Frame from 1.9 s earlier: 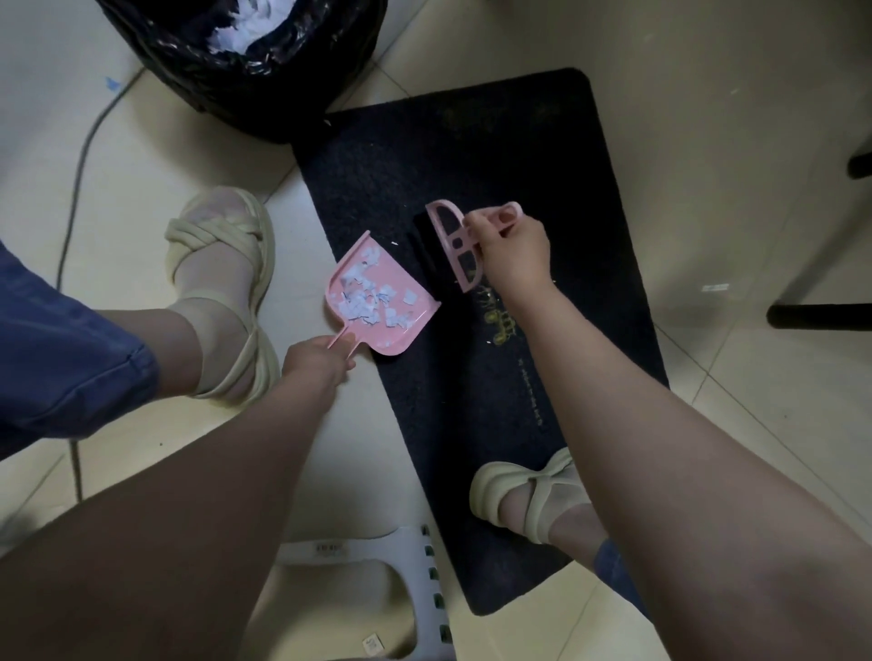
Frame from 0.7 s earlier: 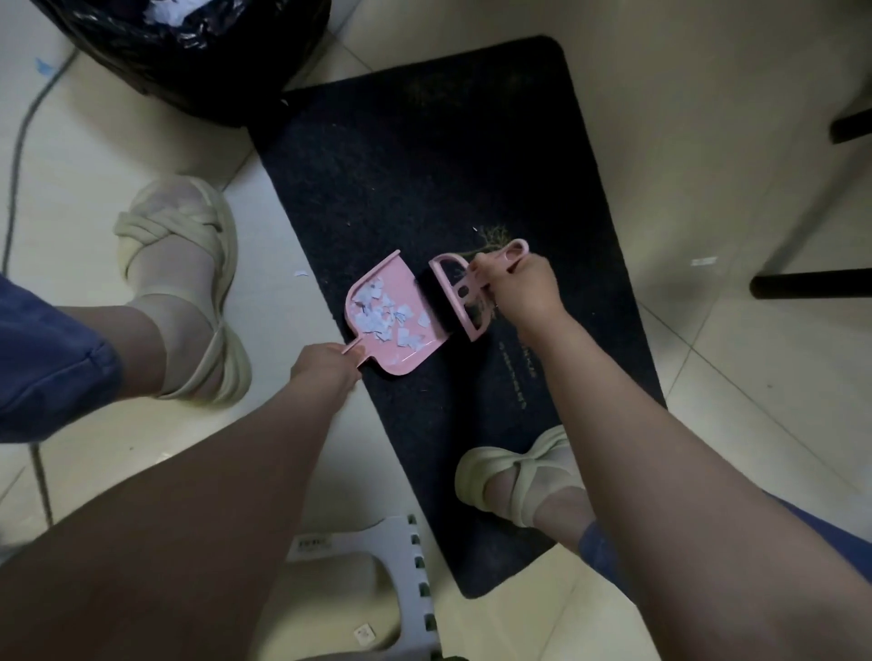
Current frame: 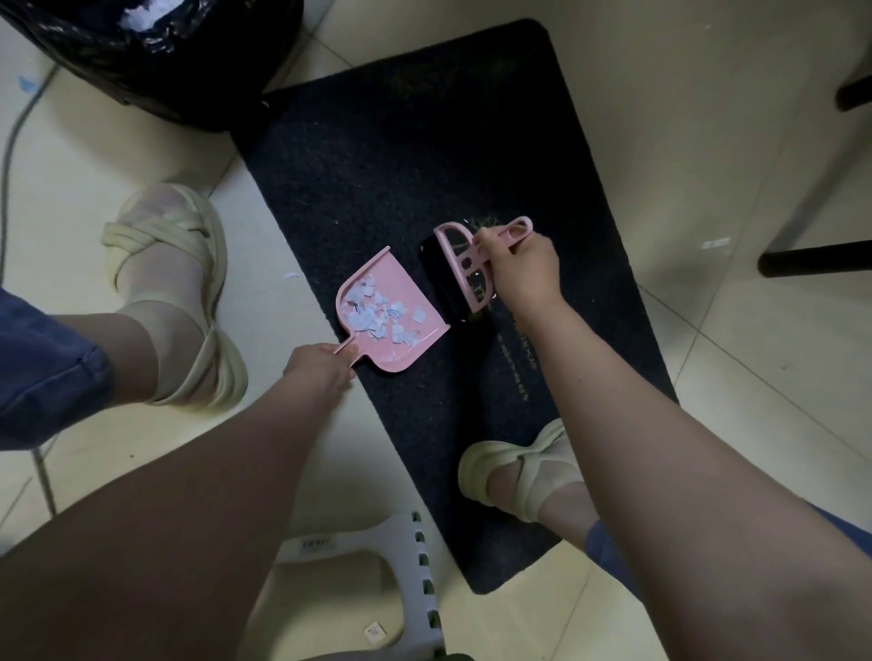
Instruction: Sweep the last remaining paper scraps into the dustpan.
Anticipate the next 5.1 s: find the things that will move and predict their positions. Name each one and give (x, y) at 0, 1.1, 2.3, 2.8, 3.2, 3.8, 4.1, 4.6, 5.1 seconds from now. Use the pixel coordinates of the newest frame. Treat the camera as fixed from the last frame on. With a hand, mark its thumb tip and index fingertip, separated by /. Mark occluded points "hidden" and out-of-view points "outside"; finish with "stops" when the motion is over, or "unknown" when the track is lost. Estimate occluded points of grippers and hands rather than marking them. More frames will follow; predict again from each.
pink dustpan: (390, 312) (407, 307) (426, 307) stops
pink hand brush: (466, 266) (536, 318) (543, 261) (530, 237) (514, 222) (504, 281) (536, 228) (519, 233) (486, 239)
small pile of white paper scraps: (377, 313) (393, 307) (413, 305) stops
left hand: (356, 344)/(353, 354) (371, 334)/(368, 342) (390, 328)/(381, 342) stops
right hand: (483, 231)/(479, 245) (559, 282)/(556, 293) (564, 240)/(553, 243) (545, 221)/(537, 230) (530, 205)/(519, 210) (523, 251)/(515, 259) (548, 211)/(538, 216) (528, 222)/(521, 229) (509, 217)/(505, 229)

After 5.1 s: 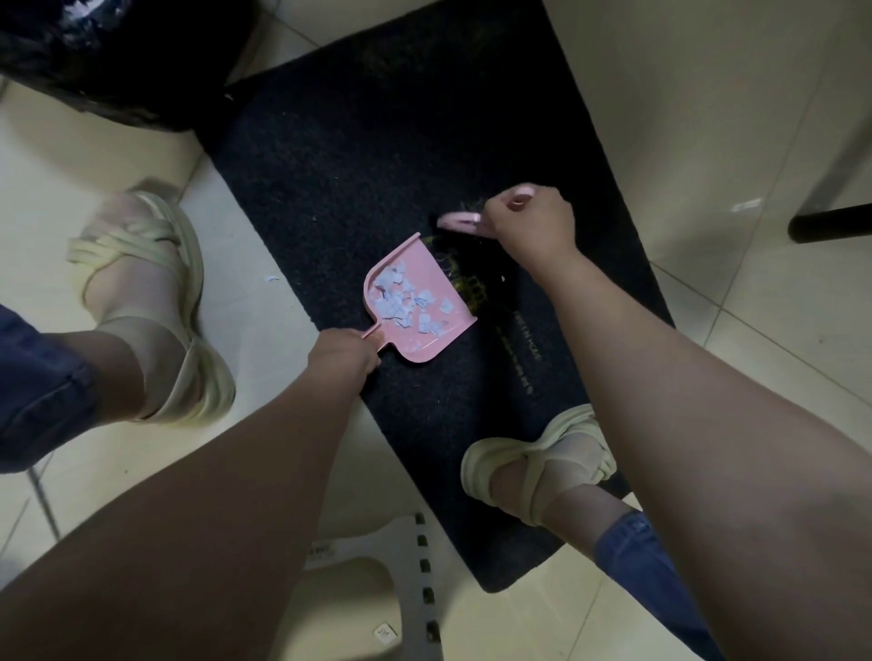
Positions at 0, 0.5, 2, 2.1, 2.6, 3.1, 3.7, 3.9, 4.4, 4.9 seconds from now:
pink dustpan: (417, 301) (419, 301) (430, 295) (415, 286) (437, 272) (437, 273) (421, 266) stops
pink hand brush: (470, 226) (517, 261) (540, 279) (559, 282) (554, 258) (540, 238) (500, 222) (516, 207) (525, 200) (509, 234)
small pile of white paper scraps: (405, 301) (405, 302) (418, 295) (403, 287) (429, 266) (428, 267) (410, 263) stops
left hand: (377, 327)/(374, 344) (380, 324)/(377, 341) (395, 320)/(389, 329) (381, 312)/(376, 323) (402, 289)/(397, 309) (400, 290)/(394, 305) (383, 288)/(383, 301) stops
right hand: (493, 200)/(490, 214) (548, 227)/(548, 256) (573, 261)/(554, 274) (595, 257)/(573, 275) (588, 238)/(567, 252) (572, 217)/(554, 227) (523, 193)/(511, 205) (554, 179)/(539, 188) (556, 194)/(542, 189) (553, 198)/(536, 215)

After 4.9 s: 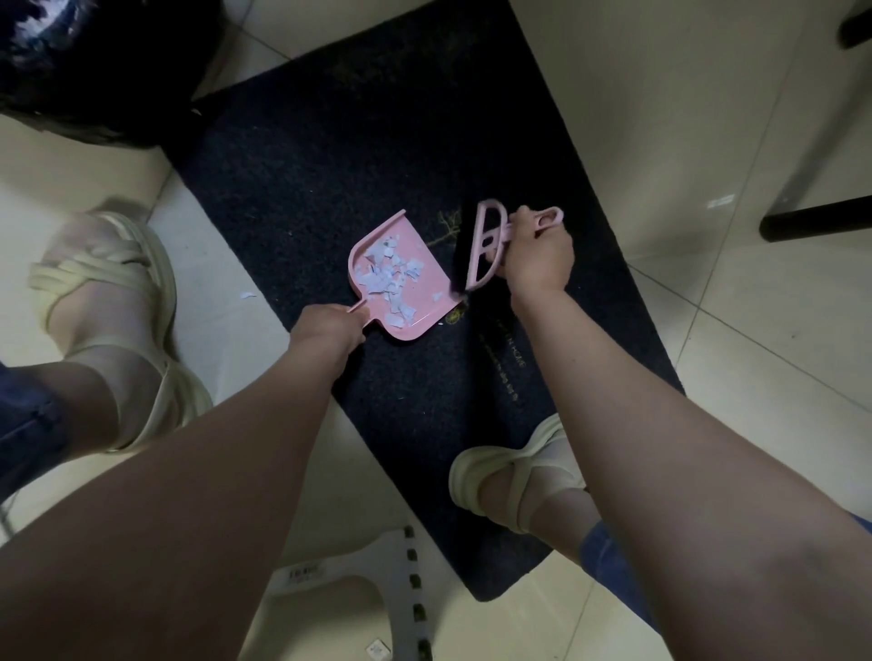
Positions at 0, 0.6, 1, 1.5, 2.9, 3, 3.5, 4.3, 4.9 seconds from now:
pink dustpan: (402, 278) (401, 280) (395, 302) (372, 345) (370, 323) (372, 323) (372, 321) (375, 312) (333, 387)
pink hand brush: (488, 244) (491, 276) (521, 287) (464, 332) (446, 307) (478, 304) (484, 293) (450, 293) (457, 376)
small pile of white paper scraps: (390, 275) (388, 278) (379, 300) (358, 343) (355, 319) (357, 321) (358, 320) (362, 310) (320, 383)
left hand: (364, 303)/(361, 314) (364, 303)/(363, 317) (353, 327)/(354, 341) (337, 364)/(325, 389) (333, 345)/(328, 361) (331, 347)/(327, 363) (331, 344)/(330, 355) (332, 336)/(327, 346) (286, 405)/(270, 439)
right hand: (530, 207)/(514, 224) (534, 215)/(525, 241) (569, 238)/(552, 266) (494, 300)/(490, 321) (473, 277)/(463, 288) (505, 272)/(498, 285) (506, 274)/(496, 283) (480, 259)/(473, 272) (474, 358)/(463, 361)

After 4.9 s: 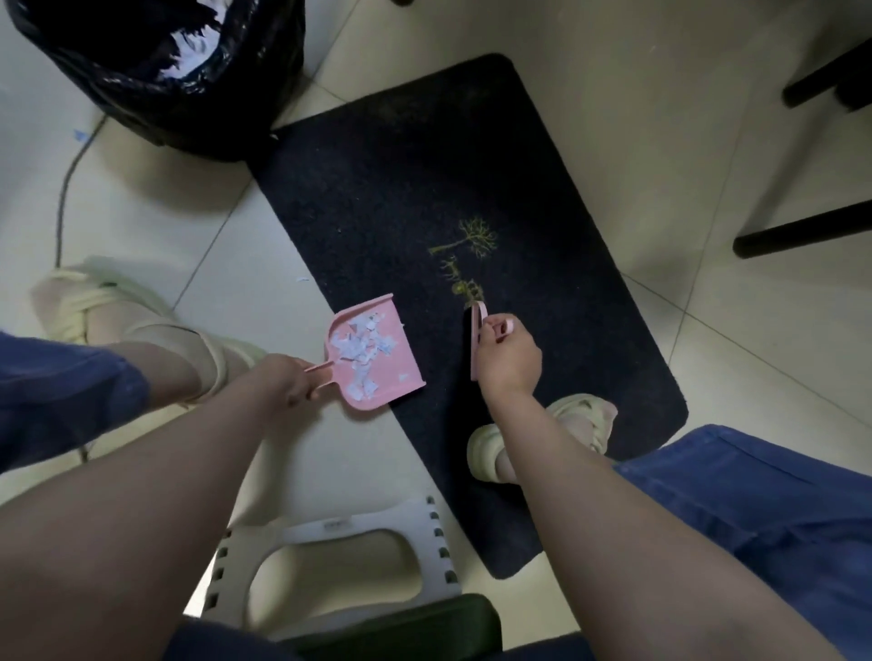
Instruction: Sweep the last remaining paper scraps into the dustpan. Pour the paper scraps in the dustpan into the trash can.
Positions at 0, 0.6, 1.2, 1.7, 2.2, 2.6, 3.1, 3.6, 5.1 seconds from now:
pink dustpan: (371, 354) (350, 341) (331, 352) (285, 333) (287, 329) (267, 301) (243, 224) (256, 242) outside
pink hand brush: (478, 338) (442, 290) (388, 314) (357, 251) (305, 290) (343, 219) (250, 136) (291, 171) outside
small pile of white paper scraps: (360, 350) (338, 339) (320, 350) (269, 332) (272, 328) (251, 303) (229, 227) (242, 246) hidden
left hand: (330, 368)/(316, 395) (312, 367)/(310, 382) (291, 376)/(284, 391) (248, 363)/(251, 379) (248, 360)/(250, 387) (236, 338)/(243, 356) (222, 266)/(232, 279) (239, 287)/(248, 301) outside
right hand: (493, 322)/(483, 326) (454, 271)/(446, 275) (401, 291)/(394, 294) (366, 243)/(359, 241) (306, 272)/(303, 274) (351, 203)/(346, 202) (261, 129)/(254, 129) (282, 131)/(284, 145) outside

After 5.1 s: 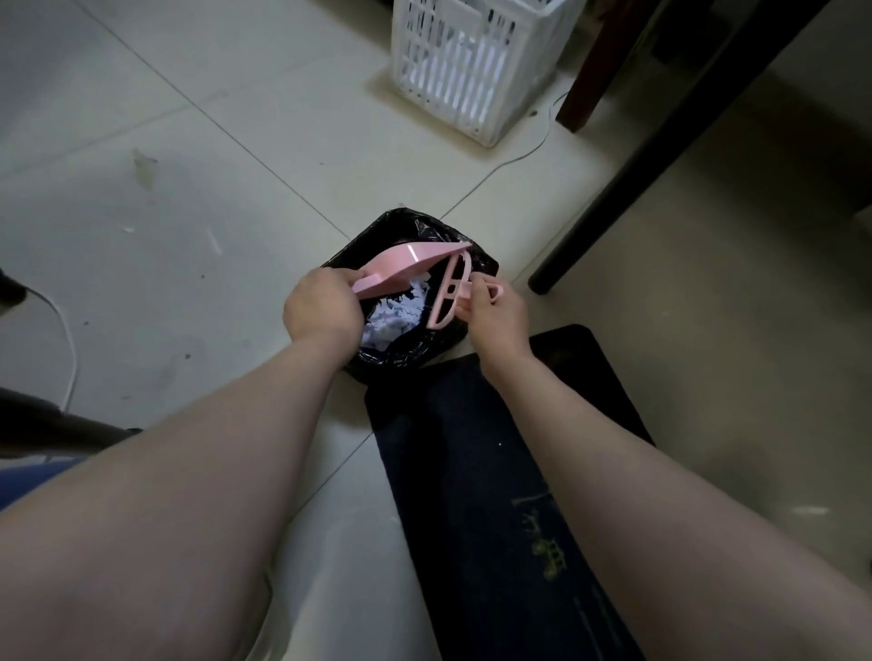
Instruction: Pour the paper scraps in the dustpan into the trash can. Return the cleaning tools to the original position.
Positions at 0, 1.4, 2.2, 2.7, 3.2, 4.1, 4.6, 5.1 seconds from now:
pink dustpan: (403, 266) (444, 430) (356, 447) (365, 436) stops
pink hand brush: (451, 289) (447, 432) (358, 451) (367, 442) stops
black floor mat: (525, 545) (525, 545) (525, 545) (525, 545) (525, 545) (578, 530) (631, 485) (625, 485)
left hand: (333, 288)/(361, 263) (446, 456)/(465, 476) (385, 502)/(334, 496) (546, 552)/(531, 515) (495, 635)/(488, 599) (489, 603)/(463, 554) (562, 592)/(547, 542) (565, 595)/(541, 553)
right hand: (475, 280)/(462, 276) (442, 485)/(448, 451) (489, 521)/(502, 498) (591, 649)/(612, 634) outside outside outside (647, 616)/(651, 655)

